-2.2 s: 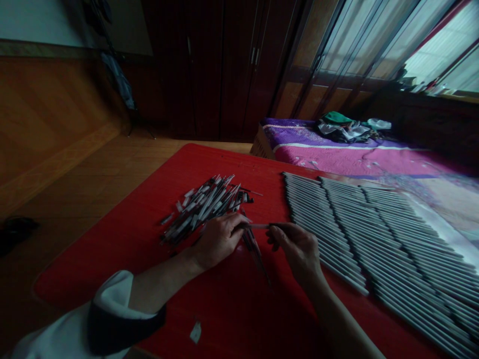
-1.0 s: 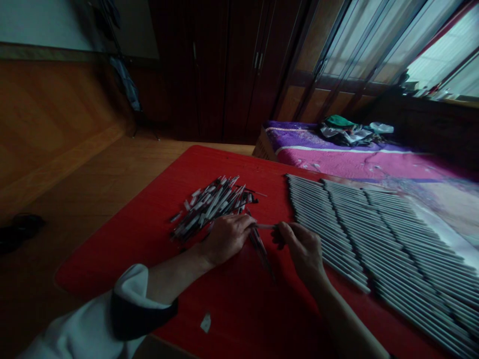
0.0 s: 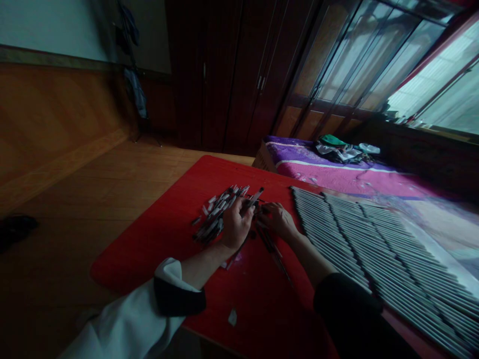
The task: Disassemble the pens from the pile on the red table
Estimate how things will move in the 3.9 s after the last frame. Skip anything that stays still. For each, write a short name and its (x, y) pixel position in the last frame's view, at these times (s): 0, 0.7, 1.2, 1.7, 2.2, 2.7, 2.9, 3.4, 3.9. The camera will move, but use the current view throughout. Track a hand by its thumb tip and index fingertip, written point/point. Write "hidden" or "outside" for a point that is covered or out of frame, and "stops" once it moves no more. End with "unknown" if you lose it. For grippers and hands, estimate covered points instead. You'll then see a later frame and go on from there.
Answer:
grey pen: (251, 201) (251, 200) (251, 200) (247, 200) (248, 204) (257, 210) (258, 211) (263, 216) (265, 217)
left hand: (252, 207)/(252, 203) (251, 207)/(252, 203) (251, 207)/(252, 203) (253, 205)/(250, 201) (253, 200)/(248, 198) (261, 208)/(256, 204) (263, 209)/(258, 205) (269, 215)/(263, 212) (272, 217)/(265, 213)
right hand: (261, 214)/(261, 211) (262, 210)/(261, 209) (266, 212)/(264, 212) (273, 225)/(270, 229) (279, 229)/(273, 229) (276, 234)/(272, 235) (275, 235)/(270, 234) (278, 234)/(274, 236) (279, 235)/(274, 238)

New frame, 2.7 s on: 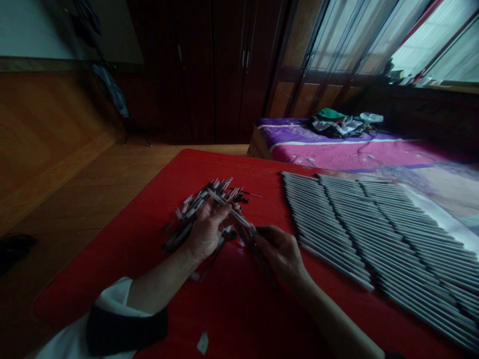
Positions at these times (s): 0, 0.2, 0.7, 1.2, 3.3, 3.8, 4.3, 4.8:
grey pen: (229, 208) (231, 210) (237, 215) (238, 217) hidden hidden hidden hidden
grey pen: hidden hidden hidden hidden hidden hidden (206, 200) (235, 207)
left hand: (233, 206)/(228, 201) (235, 207)/(230, 202) (242, 214)/(237, 209) (244, 216)/(238, 211) (200, 200)/(201, 200) (210, 211)/(209, 200) (207, 209)/(208, 195) (239, 204)/(241, 203)

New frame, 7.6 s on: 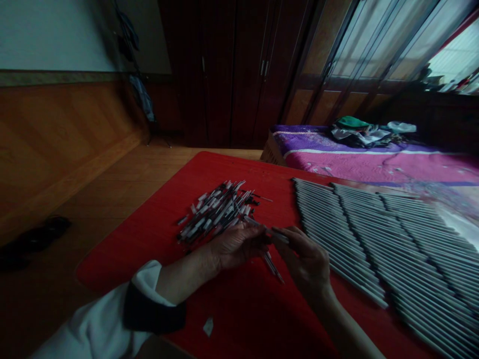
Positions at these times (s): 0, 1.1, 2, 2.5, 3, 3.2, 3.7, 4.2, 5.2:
grey pen: (263, 230) (258, 218) (269, 232) (268, 231) stops
left hand: (264, 227)/(264, 231) (262, 227)/(263, 228) (268, 241)/(271, 240) (267, 240)/(271, 242) (266, 239)/(271, 240) (265, 239)/(270, 240) (265, 236)/(269, 239) (264, 238)/(265, 240) (264, 239)/(263, 243)
right hand: (274, 240)/(269, 235) (274, 239)/(272, 247) (288, 220)/(286, 217) (286, 220)/(284, 217) (284, 221)/(280, 215) (283, 222)/(280, 221) (282, 220)/(280, 218) (283, 220)/(279, 218) (282, 220)/(279, 222)

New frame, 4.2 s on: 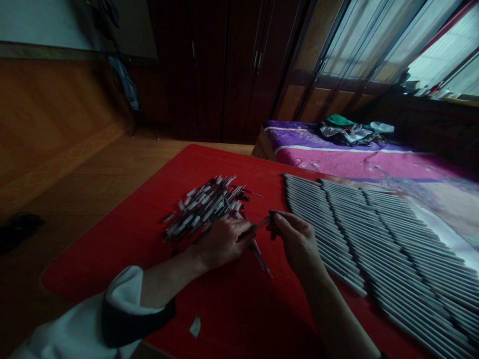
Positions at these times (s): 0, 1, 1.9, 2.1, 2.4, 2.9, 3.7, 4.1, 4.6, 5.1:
grey pen: (256, 227) (256, 228) (243, 205) (221, 187) (221, 189) (221, 190) (238, 204) (241, 206) (245, 211) (248, 216)
small black pen end plug: (271, 215) (271, 218) (254, 191) (222, 169) (225, 171) (221, 173) hidden hidden hidden hidden
left hand: (254, 234)/(256, 236) (254, 235)/(253, 239) (245, 214)/(248, 214) (225, 193)/(228, 194) (227, 195)/(230, 197) (227, 194)/(228, 196) (236, 201)/(233, 199) (241, 205)/(236, 201) (246, 209)/(241, 205) (248, 214)/(242, 210)
right hand: (274, 216)/(270, 214) (273, 216)/(270, 217) (273, 211)/(267, 208) (249, 210)/(241, 206) (240, 210)/(243, 216) (237, 214)/(240, 220) (271, 227)/(275, 226) (272, 223)/(274, 224) (266, 225)/(263, 222) (268, 227)/(265, 225)

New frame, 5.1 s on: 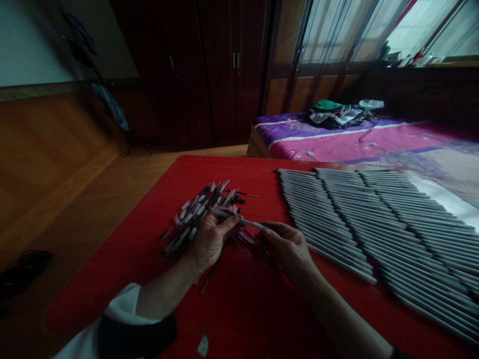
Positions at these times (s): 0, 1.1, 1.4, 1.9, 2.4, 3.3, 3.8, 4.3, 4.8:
grey pen: (241, 220) (332, 267) (334, 267) (348, 281) stops
grey pen barrel: hidden hidden hidden hidden hidden (233, 200) (222, 205) (224, 216) (225, 215)
thin pen refill: hidden hidden hidden hidden hidden hidden (261, 220) (272, 215) (267, 222)
left hand: (241, 218)/(235, 215) (226, 211)/(227, 198) (184, 199)/(184, 189) (202, 216)/(203, 215) (204, 222)/(209, 213) (234, 213)/(238, 203) (232, 216)/(228, 208) (231, 218)/(229, 212) (229, 218)/(227, 213)
right hand: (263, 229)/(261, 227) (361, 283)/(348, 281) (356, 280)/(347, 277) (316, 273)/(312, 263) (258, 245)/(258, 252) (261, 243)/(256, 245) (263, 232)/(261, 226) (269, 224)/(267, 225) (281, 217)/(283, 217)

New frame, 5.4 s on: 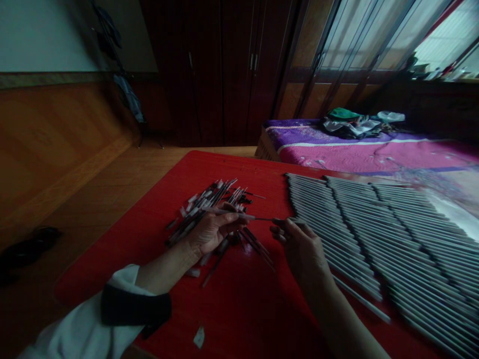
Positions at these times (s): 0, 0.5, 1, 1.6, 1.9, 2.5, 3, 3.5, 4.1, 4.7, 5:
grey pen barrel: (234, 214) (235, 218) (237, 212) (216, 199) (218, 201) (235, 217) (239, 219) stops
thin pen refill: (269, 219) (257, 223) hidden hidden hidden hidden hidden hidden hidden hidden hidden
left hand: (238, 217)/(236, 211) (238, 219)/(237, 215) (232, 210)/(232, 210) (213, 190)/(215, 193) (219, 197)/(219, 198) (237, 216)/(235, 212) (238, 219)/(236, 214) unknown
right hand: (286, 221)/(288, 221) (276, 230)/(270, 219) (270, 227)/(267, 217) (244, 209)/(249, 210) (256, 216)/(256, 219) (266, 230)/(265, 223) (262, 232)/(257, 228) (262, 232)/(255, 228) (262, 231)/(258, 218) (261, 231)/(259, 229) (261, 231)/(259, 236)

